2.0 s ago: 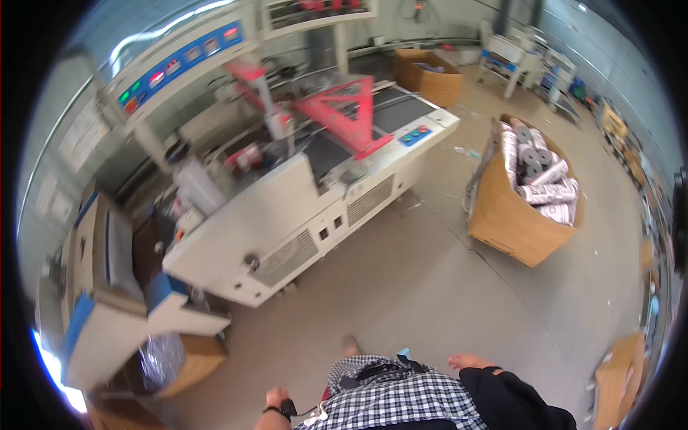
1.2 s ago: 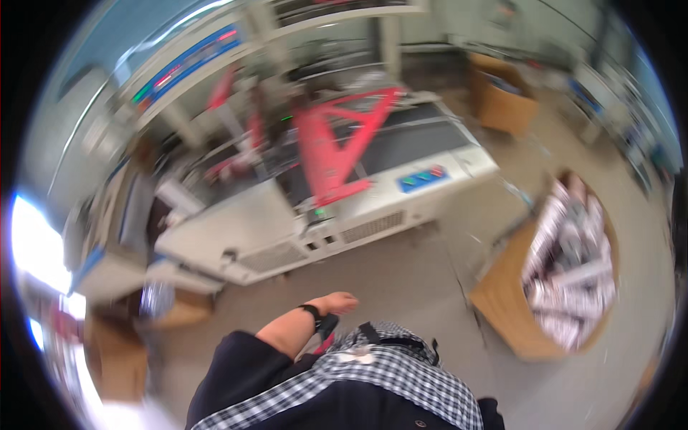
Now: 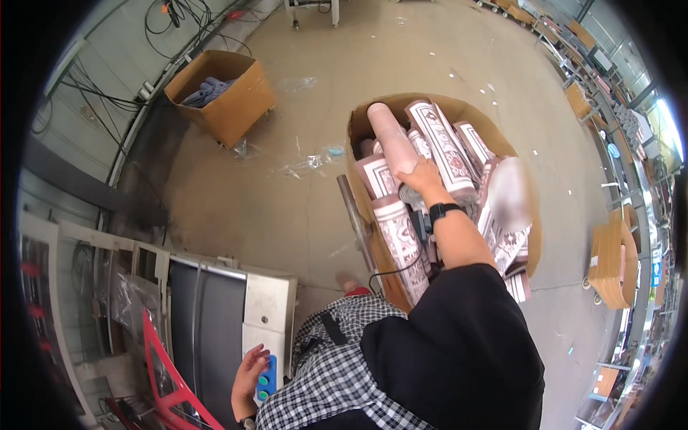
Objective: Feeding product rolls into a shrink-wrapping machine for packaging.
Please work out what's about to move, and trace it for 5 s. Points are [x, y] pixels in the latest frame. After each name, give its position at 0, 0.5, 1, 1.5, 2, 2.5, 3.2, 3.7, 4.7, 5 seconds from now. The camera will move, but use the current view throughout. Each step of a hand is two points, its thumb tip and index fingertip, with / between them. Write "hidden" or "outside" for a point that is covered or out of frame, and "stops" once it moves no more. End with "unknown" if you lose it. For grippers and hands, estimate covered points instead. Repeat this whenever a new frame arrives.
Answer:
plain pink mat roll: [393, 145] [408, 147] [284, 171] [181, 302] [168, 314] [176, 361] [182, 400] [182, 400] hidden hidden
cardboard box cart with metal handle: [443, 199] [443, 199] [443, 199] [443, 199] [443, 199] [443, 199] hidden hidden [433, 185] [435, 189]
left hand: [266, 360]/[264, 347] [263, 327]/[263, 319] [267, 246]/[268, 224] [189, 321]/[202, 302] [181, 376]/[181, 362] [195, 374]/[192, 366] [194, 374]/[192, 368] [192, 372]/[189, 365] [198, 313]/[206, 304] [205, 310]/[214, 303]
right hand: [402, 176]/[423, 159] [427, 162]/[423, 176] [360, 230]/[350, 194] [250, 266]/[215, 240] [200, 256]/[172, 258] [192, 313]/[165, 309] [187, 329]/[183, 324] [195, 345]/[179, 350] [356, 203]/[372, 193] [351, 206]/[364, 205]

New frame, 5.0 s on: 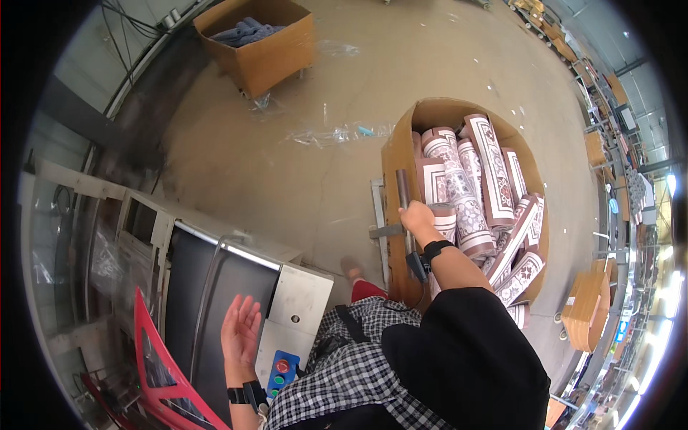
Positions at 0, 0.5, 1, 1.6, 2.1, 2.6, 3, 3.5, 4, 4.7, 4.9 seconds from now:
cardboard box cart with metal handle: [464, 204] [476, 224] [481, 237] [455, 235] stops
patterned mat roll: [517, 279] [517, 279] [507, 295] [504, 298] [472, 329] [310, 395] [246, 384] [233, 416] stops
patterned mat roll: [441, 239] [441, 239] [441, 239] [441, 239] [441, 239] [441, 239] [441, 239] [441, 239] [441, 239] [423, 238] [443, 259]
left hand: [233, 309]/[239, 296] [314, 298]/[319, 283] [396, 224]/[385, 203] [396, 238]/[379, 216] [459, 347]/[437, 296] [301, 335]/[268, 318] [261, 355]/[243, 345] [249, 397]/[245, 383] [241, 402]/[237, 390] [306, 370]/[299, 354] [388, 352]/[368, 316]
right hand: [400, 209]/[411, 211] [392, 190]/[402, 192] [478, 264]/[483, 250] [506, 299]/[501, 281] [480, 323]/[462, 280] [389, 178]/[376, 160] [269, 239]/[288, 217] [284, 279]/[271, 264] [442, 240]/[446, 227] [424, 239]/[432, 228] [457, 289]/[452, 246]

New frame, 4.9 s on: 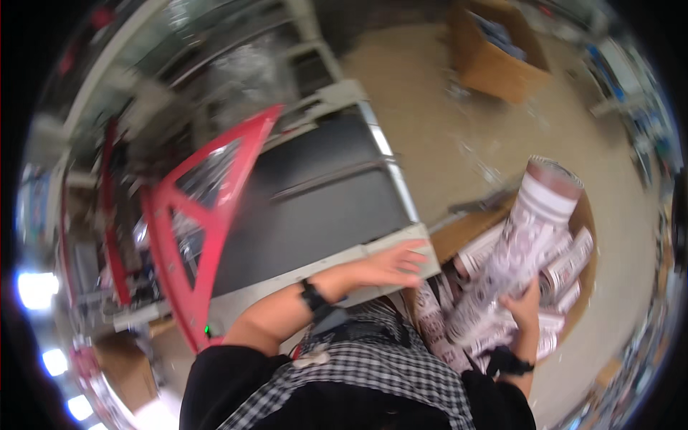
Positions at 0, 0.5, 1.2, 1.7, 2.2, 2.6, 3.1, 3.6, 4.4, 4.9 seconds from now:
patterned mat roll: [516, 253] [394, 195] [328, 145] [322, 150] stops
patterned mat roll: [539, 250] [539, 250] [539, 250] [539, 250] [537, 245] [540, 293] [500, 238] [442, 208] [409, 157] [373, 148]
left hand: [416, 280]/[423, 244] [358, 213]/[365, 197] [265, 208]/[275, 195] [295, 222]/[307, 212] [363, 238]/[370, 229] [450, 261]/[455, 258] [503, 276]/[504, 235] [402, 288]/[435, 215] [249, 204]/[259, 197] [249, 209]/[260, 204]
right hand: [497, 295]/[516, 265] [430, 236]/[432, 177] [356, 160]/[332, 121] [476, 227]/[500, 213] [521, 259]/[526, 270] [536, 347]/[525, 331] [456, 372]/[504, 337] [458, 305]/[445, 253] [448, 187]/[442, 139] [404, 159]/[383, 120]

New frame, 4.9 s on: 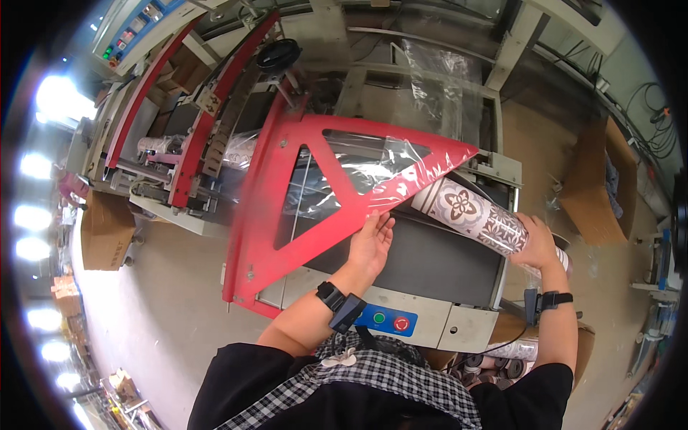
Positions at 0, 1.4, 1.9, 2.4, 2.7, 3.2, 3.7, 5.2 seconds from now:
patterned mat roll: [484, 220] [381, 165] stops
patterned mat roll: hidden [519, 344] [522, 370] [525, 329] [504, 335] [501, 366] [468, 414] [468, 406]
left hand: [373, 211]/[380, 210] [435, 276]/[436, 269] [473, 310]/[473, 305] [509, 337]/[530, 340] [498, 344]/[510, 306] [464, 314]/[482, 300] [507, 345]/[496, 349] [486, 374]/[486, 381]
right hand: [513, 256]/[518, 215] [498, 330]/[492, 349] [520, 380]/[513, 369] [506, 387]/[500, 361] [491, 381]/[518, 331] [464, 367]/[502, 344] [435, 406]/[475, 386] [442, 395]/[466, 385]

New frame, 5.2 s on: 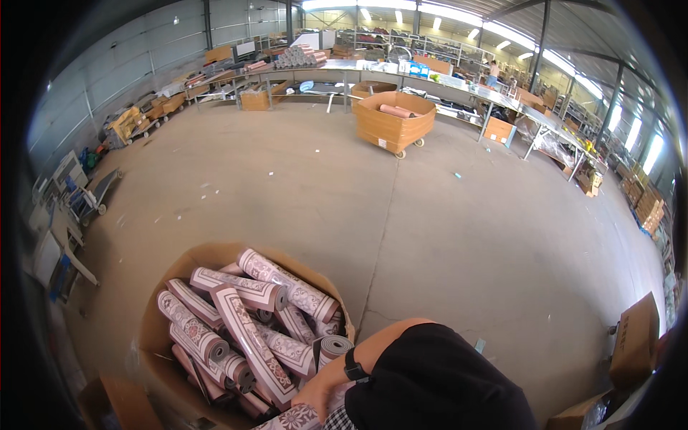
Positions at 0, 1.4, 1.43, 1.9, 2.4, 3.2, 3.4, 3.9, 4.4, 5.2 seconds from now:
patterned mat roll: [296, 419] hidden hidden hidden [312, 422] outside hidden hidden hidden hidden

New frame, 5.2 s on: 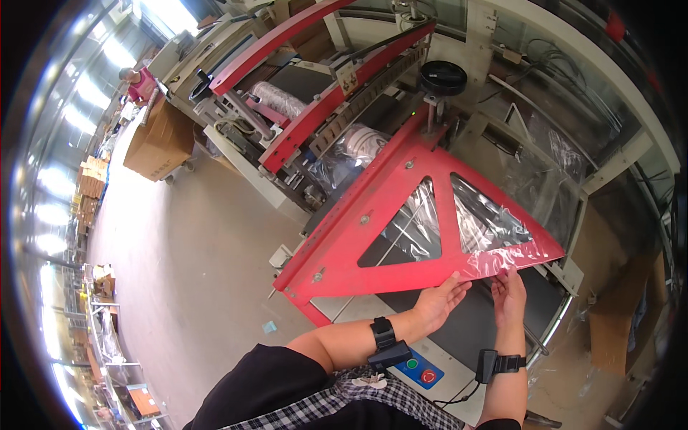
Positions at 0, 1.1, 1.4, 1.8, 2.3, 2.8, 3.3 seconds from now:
patterned mat roll: outside outside outside outside [525, 383] [538, 339] [501, 270]
left hand: [456, 272]/[460, 273] [446, 250]/[449, 252] [460, 310]/[461, 304] [494, 404]/[494, 397] [526, 399]/[533, 390] [466, 268]/[474, 267] [462, 271]/[466, 269]
right hand: [512, 270]/[506, 265] outside outside outside outside/[523, 423] [541, 373]/[565, 349] [502, 291]/[524, 263]

